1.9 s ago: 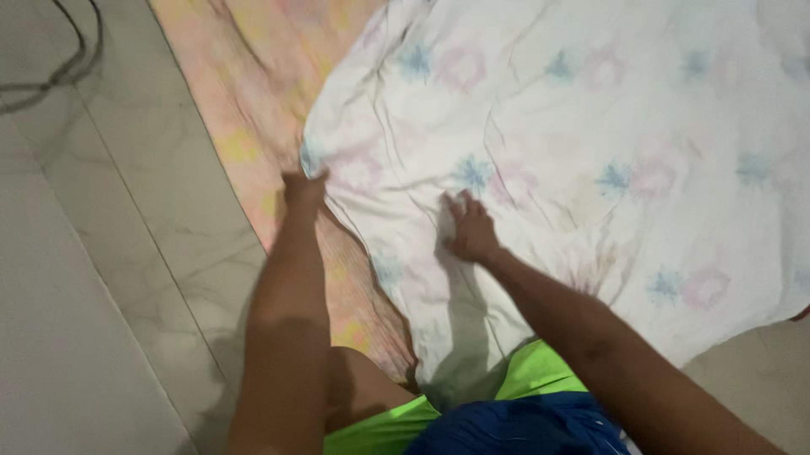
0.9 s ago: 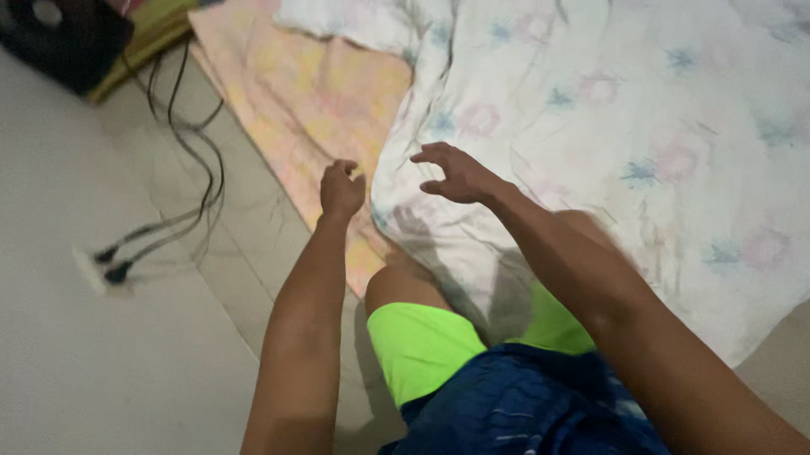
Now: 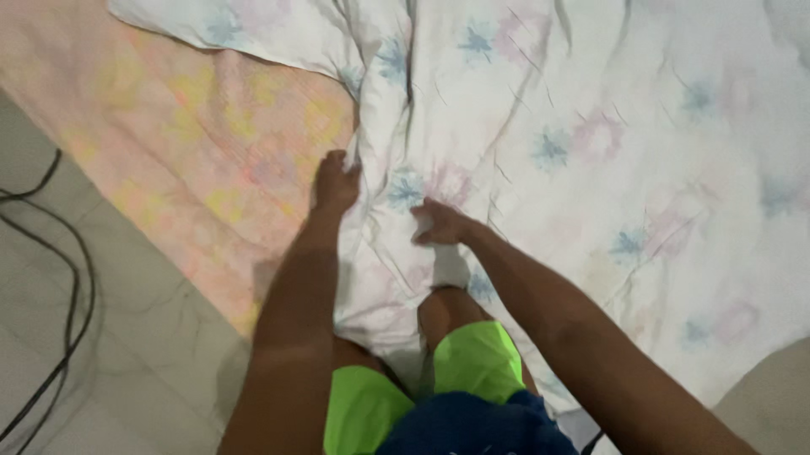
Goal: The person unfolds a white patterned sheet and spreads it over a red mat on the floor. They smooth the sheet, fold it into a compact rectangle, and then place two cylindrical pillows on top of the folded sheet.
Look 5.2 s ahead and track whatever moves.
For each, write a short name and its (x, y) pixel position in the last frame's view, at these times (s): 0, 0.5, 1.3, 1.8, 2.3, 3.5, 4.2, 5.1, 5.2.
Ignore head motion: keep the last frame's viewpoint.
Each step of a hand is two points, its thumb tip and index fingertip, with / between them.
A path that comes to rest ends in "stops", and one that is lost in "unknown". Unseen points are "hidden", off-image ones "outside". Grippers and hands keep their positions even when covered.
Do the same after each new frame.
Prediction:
white floral sheet: (595, 177) (554, 164) (523, 137) (516, 137) (502, 134) (554, 62) (554, 62) (470, 108) (476, 93)
left hand: (355, 169)/(342, 159) (323, 174)/(331, 166) (324, 107)/(320, 101) (302, 76)/(296, 64) (301, 114)/(284, 108) (262, 182)/(235, 163) (228, 136)/(199, 115) (125, 26)/outside (130, 21)/(115, 5)
right hand: (413, 245)/(411, 212) (386, 210)/(383, 178) (387, 179)/(383, 138) (382, 172)/(379, 131) (384, 163)/(387, 121) (355, 140)/(348, 86) (331, 118)/(325, 60) (240, 42)/outside (247, 40)/outside

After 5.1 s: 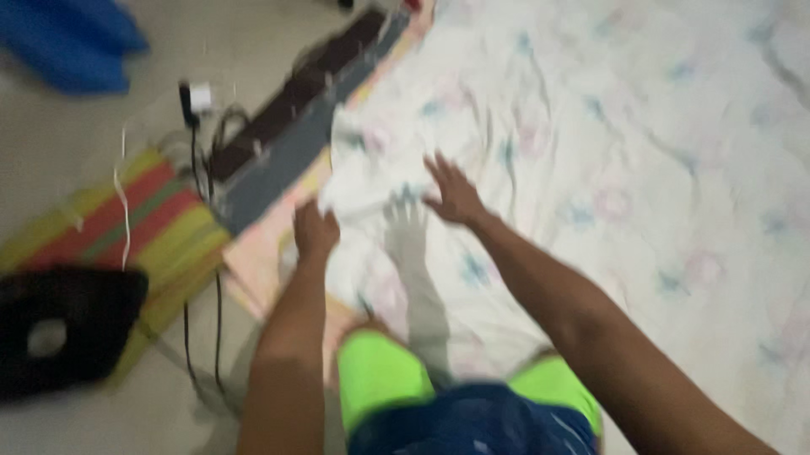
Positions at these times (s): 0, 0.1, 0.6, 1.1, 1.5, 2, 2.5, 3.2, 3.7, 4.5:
white floral sheet: (633, 190) (626, 177) (582, 178) (554, 178) (547, 179) (530, 176) (518, 182) (534, 190) (642, 161) (642, 161)
left hand: (332, 214)/(315, 199) (326, 209)/(310, 202) (357, 190)/(366, 195) (317, 176)/(328, 176) (325, 181)/(335, 184) (270, 190)/(258, 180) (329, 147)/(316, 133) (387, 84)/(373, 70) (384, 119)/(372, 95) (451, 136)/(439, 91)
right hand: (424, 198)/(428, 156) (425, 195)/(427, 155) (394, 178)/(400, 148) (330, 172)/(334, 167) (325, 159)/(316, 156) (346, 180)/(346, 161) (419, 193)/(441, 156) (415, 176)/(438, 137) (418, 178)/(442, 141) (521, 161)/(539, 127)

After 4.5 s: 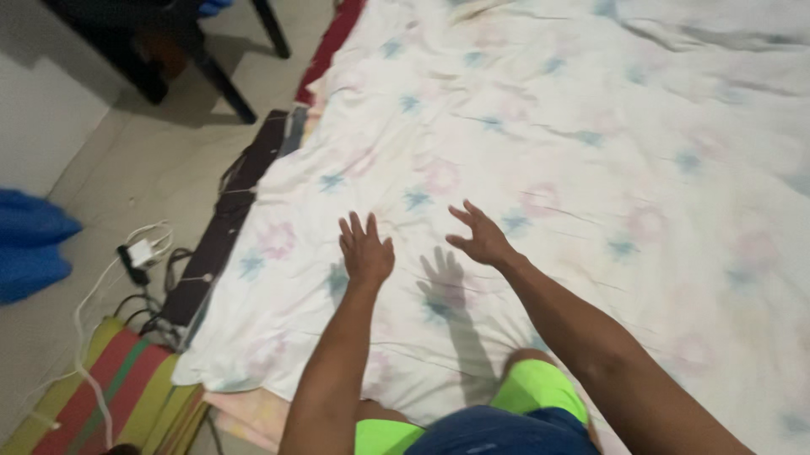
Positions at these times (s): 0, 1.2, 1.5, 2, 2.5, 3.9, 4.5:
left hand: (390, 241)/(368, 214) outside/(803, 279) outside outside unknown
right hand: (447, 238)/(452, 206) outside outside outside unknown

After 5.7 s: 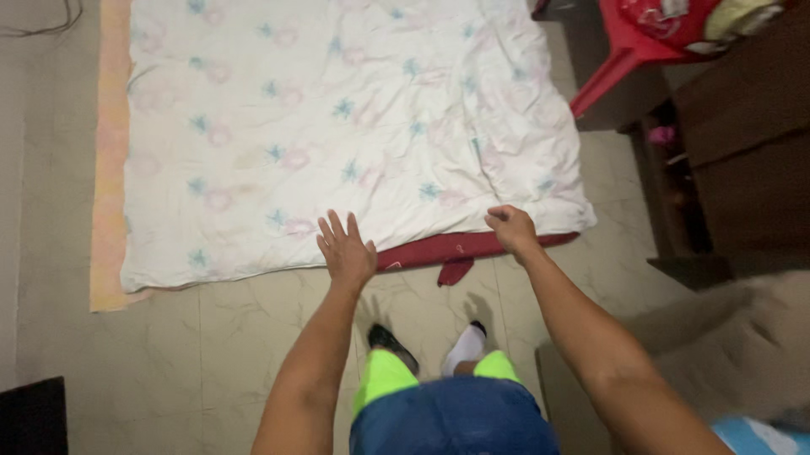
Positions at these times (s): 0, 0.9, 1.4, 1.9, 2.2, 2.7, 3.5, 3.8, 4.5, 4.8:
white floral sheet: (342, 126) (342, 126) (342, 98) (334, 93) (333, 93) (329, 93) (336, 93) (342, 94) (351, 88) (353, 88)
left hand: (371, 244)/(348, 215) (371, 164)/(368, 150) (375, 168)/(370, 169) (347, 150)/(354, 152) (346, 161)/(350, 165) (336, 170)/(337, 181) (334, 161)/(308, 169) (379, 162)/(367, 146) (395, 161)/(396, 157) (396, 165)/(397, 160)
right hand: (486, 219)/(489, 214) (423, 146)/(421, 152) (426, 129)/(426, 136) (414, 127)/(411, 130) (426, 126)/(421, 128) (499, 93)/(492, 91) (514, 133)/(517, 139) (517, 141)/(527, 150) (551, 117)/(559, 118) (539, 122)/(557, 119)

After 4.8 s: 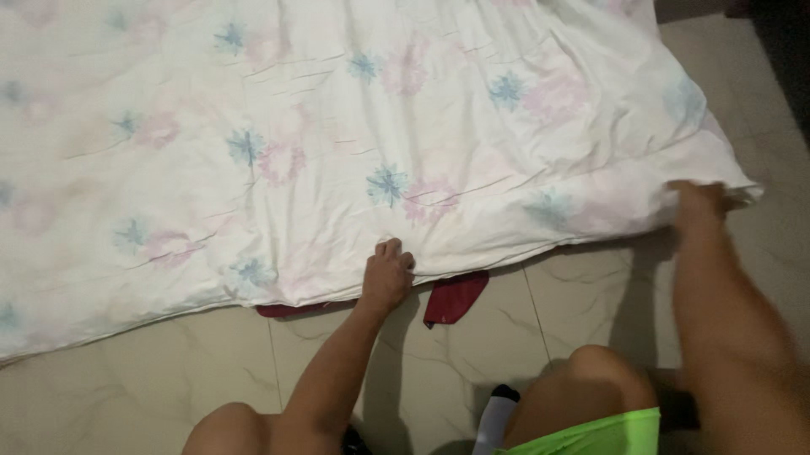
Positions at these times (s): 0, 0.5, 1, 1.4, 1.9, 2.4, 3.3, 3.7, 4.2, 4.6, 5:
white floral sheet: (316, 133) outside stops
left hand: (409, 276)/(409, 265) (420, 297)/(405, 263) (402, 442)/(384, 356) outside unknown
right hand: (681, 172)/(717, 164) (569, 235)/(590, 206) (590, 348)/(599, 281) outside unknown

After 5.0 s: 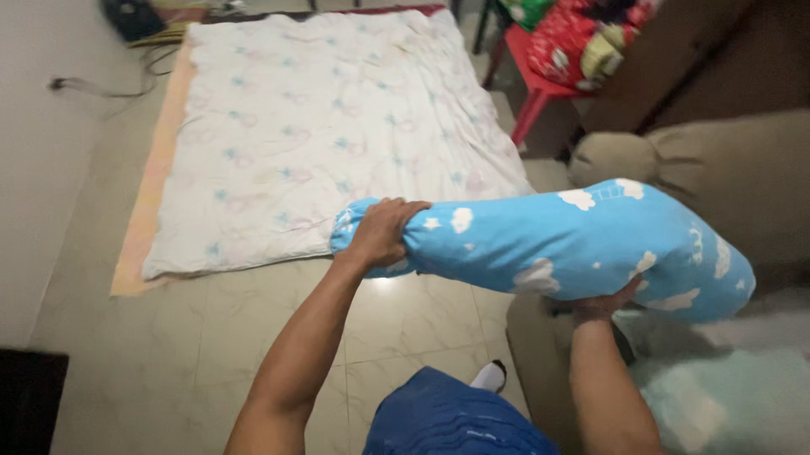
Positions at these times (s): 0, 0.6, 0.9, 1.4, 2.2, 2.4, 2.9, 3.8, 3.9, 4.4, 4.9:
blue cloud-print bolster pillow: (544, 243) (408, 104) (389, 158) (413, 120) (398, 47) (387, 28) outside outside outside stops
left hand: (411, 239)/(432, 205) (224, 193)/(266, 187) (304, 193)/(315, 193) (322, 139)/(317, 142) (329, 45)/(323, 50) (323, 22)/(318, 29) outside outside outside outside outside
right hand: (646, 265)/(625, 235) (446, 100)/(428, 92) (424, 131)/(415, 130) (460, 99)/(452, 102) (456, 23)/(445, 29) (443, 10)/(432, 15) outside outside outside outside outside

